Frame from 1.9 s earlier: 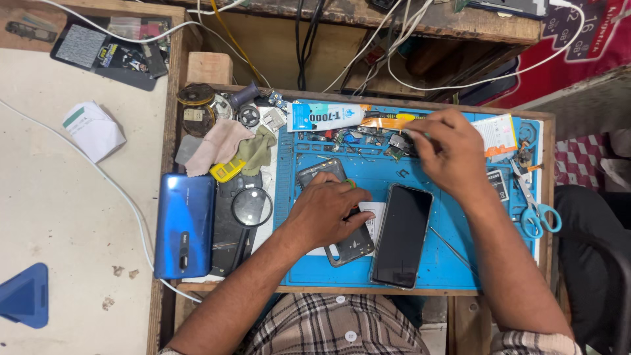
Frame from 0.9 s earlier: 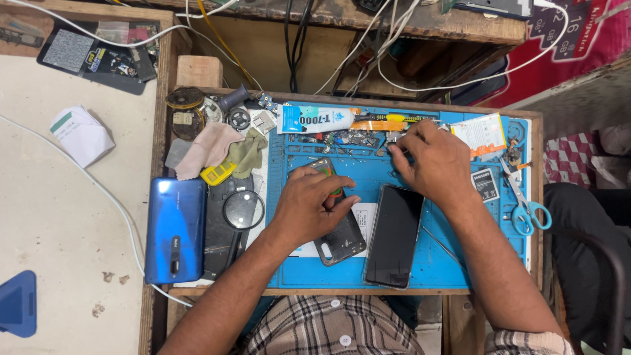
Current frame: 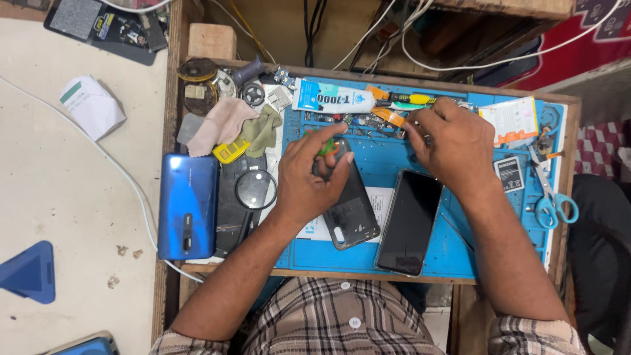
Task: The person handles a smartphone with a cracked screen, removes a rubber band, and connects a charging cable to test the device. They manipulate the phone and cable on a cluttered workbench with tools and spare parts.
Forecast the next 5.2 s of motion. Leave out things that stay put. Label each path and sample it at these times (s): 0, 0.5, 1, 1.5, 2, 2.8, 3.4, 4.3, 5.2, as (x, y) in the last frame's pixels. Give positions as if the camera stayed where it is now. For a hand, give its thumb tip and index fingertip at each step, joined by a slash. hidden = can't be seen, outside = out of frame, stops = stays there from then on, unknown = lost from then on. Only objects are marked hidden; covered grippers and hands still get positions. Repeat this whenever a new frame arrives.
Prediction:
dark phone back cover: (344, 195) (344, 195) (337, 202) (483, 172) (560, 174) (527, 204) (304, 121) (313, 151) (285, 142)
bunch of green and red rubber bands: (328, 148) (279, 132) (275, 135) (298, 147) (342, 165) (347, 172) (327, 198) (213, 101) (180, 112)
pink cloth: (221, 125) (221, 125) (221, 125) (221, 125) (221, 125) (221, 125) (221, 125) (221, 125) (257, 117)
olive green cloth: (260, 131) (260, 131) (260, 131) (260, 131) (260, 131) (260, 131) (260, 131) (258, 116) (292, 133)
yellow plastic blade box: (231, 150) (231, 150) (231, 150) (231, 150) (231, 150) (231, 150) (231, 150) hidden (224, 134)
left hand: (347, 161)/(343, 132) (291, 131)/(291, 107) (284, 130)/(291, 112) (315, 144)/(322, 132) (364, 202)/(361, 182) (364, 243)/(360, 189) (351, 251)/(344, 207) (248, 125)/(243, 111) (238, 138)/(220, 119)
right hand: (402, 130)/(411, 125) (370, 147)/(378, 142) (355, 193)/(369, 189) (487, 151)/(473, 156) (560, 163)/(512, 175) (566, 200)/(563, 197) (339, 126)/(323, 107) (333, 181)/(326, 162) (315, 152)/(309, 116)

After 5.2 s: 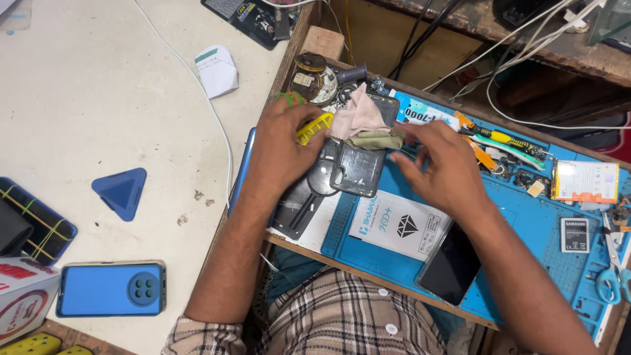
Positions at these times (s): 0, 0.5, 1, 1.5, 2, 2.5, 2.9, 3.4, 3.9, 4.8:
dark phone back cover: (364, 148) (348, 145) (356, 132) stops
smartphone in clear case: (457, 258) (457, 258) (457, 258) (457, 258) (457, 258) (457, 258) (457, 258) (457, 258) (457, 258) (446, 234)
bunch of green and red rubber bands: (289, 99) (298, 127) (300, 142) (292, 146) (284, 141) (326, 118) (324, 120) hidden hidden (384, 178)
pink cloth: (357, 115) (347, 134) (346, 117) (358, 123) stops
olive green cloth: (376, 140) (359, 149) (350, 139) (358, 153) stops
black magnifying glass: (322, 177) (322, 178) (322, 178) (315, 181) (315, 173) (350, 151) (348, 154) (355, 153) stops
left hand: (326, 133)/(317, 114) (329, 149)/(319, 144) (345, 209)/(317, 150) (324, 202)/(311, 158) (336, 194)/(311, 145) (362, 175)/(345, 127) (361, 182)/(342, 128) (364, 140)/(366, 134) (412, 149)/(431, 151) (400, 224)/(398, 200)
right hand: (389, 164)/(394, 130) (363, 161)/(357, 139) (357, 148)/(367, 116) (390, 94)/(398, 79) (378, 95)/(389, 78) (395, 85)/(402, 79) (402, 99)/(402, 95) (414, 112)/(412, 98) (502, 256)/(529, 233) (411, 265)/(456, 214)

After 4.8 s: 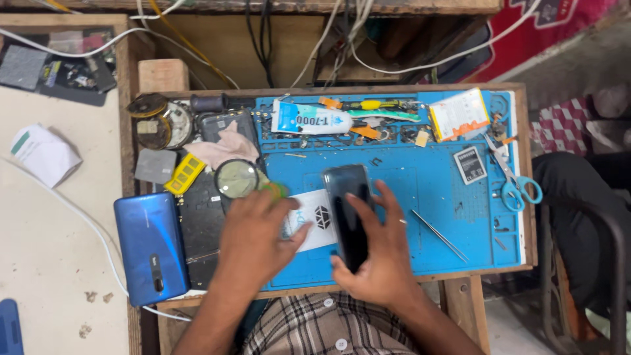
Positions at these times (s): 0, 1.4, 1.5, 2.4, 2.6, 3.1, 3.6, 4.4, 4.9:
smartphone in clear case: (352, 219) (331, 207) stops
bunch of green and red rubber bands: (273, 190) (290, 136) stops
white screen protector packet: (306, 223) (323, 216) stops
small red piece: hidden hidden hidden (472, 133) (462, 138) (500, 125) (500, 127) hidden hidden
left hand: (309, 228)/(296, 207) (317, 165)/(312, 157) (317, 164)/(312, 156) (316, 163)/(313, 153) (313, 160)/(311, 150) stops
right hand: (337, 261)/(353, 196) (450, 143)/(452, 137) (453, 141)/(456, 136) (489, 131)/(488, 129) (475, 132)/(476, 128) (499, 132)/(513, 121) (500, 133)/(514, 123) (447, 139)/(489, 126) (515, 128)/(512, 122)

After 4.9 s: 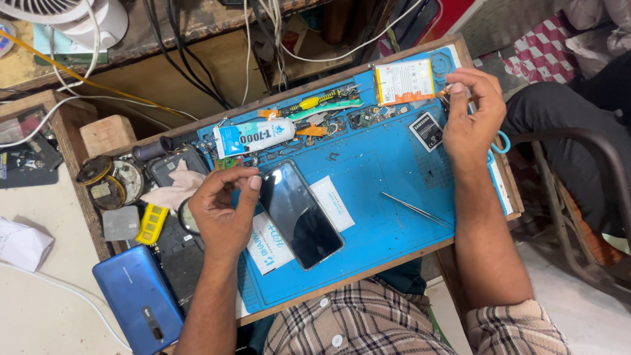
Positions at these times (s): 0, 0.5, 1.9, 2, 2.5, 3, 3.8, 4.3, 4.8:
smartphone in clear case: (299, 214) (299, 214) (299, 214) (299, 214) (299, 214) (304, 195) (303, 200) (294, 213) (297, 210)
bunch of green and red rubber bands: (227, 164) (228, 166) (230, 163) (233, 163) hidden hidden (230, 168) (209, 174) (208, 173)
left hand: (257, 180)/(253, 170) (257, 180)/(253, 172) (260, 181)/(254, 173) (261, 180)/(256, 171) (268, 176)/(266, 169) (279, 163)/(277, 155) (254, 174)/(242, 159) (162, 220)/(181, 144) (167, 223)/(187, 142)
right hand: (457, 82)/(452, 77) (457, 105)/(459, 97) (440, 181)/(434, 175) (443, 178)/(437, 176) (356, 203)/(356, 175) (315, 195)/(304, 181) (320, 252)/(334, 177) (332, 228)/(330, 196) (336, 219)/(332, 190)

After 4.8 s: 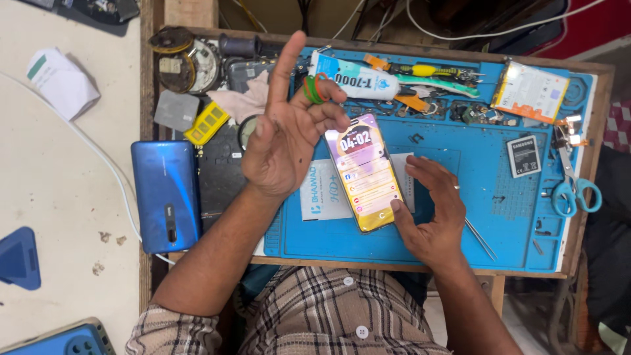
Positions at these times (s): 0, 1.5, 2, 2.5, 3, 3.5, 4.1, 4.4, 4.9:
smartphone in clear case: (364, 173) (272, 132) (246, 143) stops
bunch of green and red rubber bands: (315, 89) (449, 321) (425, 274) (368, 170) (365, 172) (366, 175) (367, 181) (366, 180) (364, 170)
left hand: (263, 123)/(296, 44) outside/(463, 324) (384, 323)/(426, 294) (387, 180)/(398, 170) (383, 177)/(395, 175) (387, 184)/(396, 178) (390, 192)/(398, 185) (389, 191)/(395, 184) (385, 179)/(393, 172)
right hand: (395, 199)/(409, 168) (281, 188)/(295, 139) (301, 182)/(349, 111) unknown

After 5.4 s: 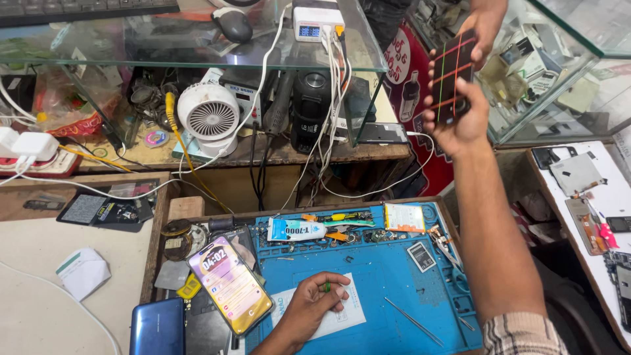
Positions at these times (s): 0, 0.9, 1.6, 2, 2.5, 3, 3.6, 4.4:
dark smartphone wrapped in rubber bands: (453, 77) (449, 153) (382, 233) (365, 270) (360, 249) (367, 251) (362, 250) (340, 238)
left hand: (343, 292)/(349, 285) (344, 298)/(349, 292) (311, 270)/(336, 271) (337, 293)/(340, 262) (336, 291)/(346, 259) (359, 313)/(354, 266) (356, 309)/(356, 266) (344, 290)/(331, 258)
right hand: (461, 79)/(434, 80) (484, 158)/(418, 142) (402, 250)/(386, 199) (398, 270)/(353, 234) (380, 259)/(370, 191) (389, 253)/(369, 189) (380, 249)/(361, 192) (338, 269)/(351, 202)

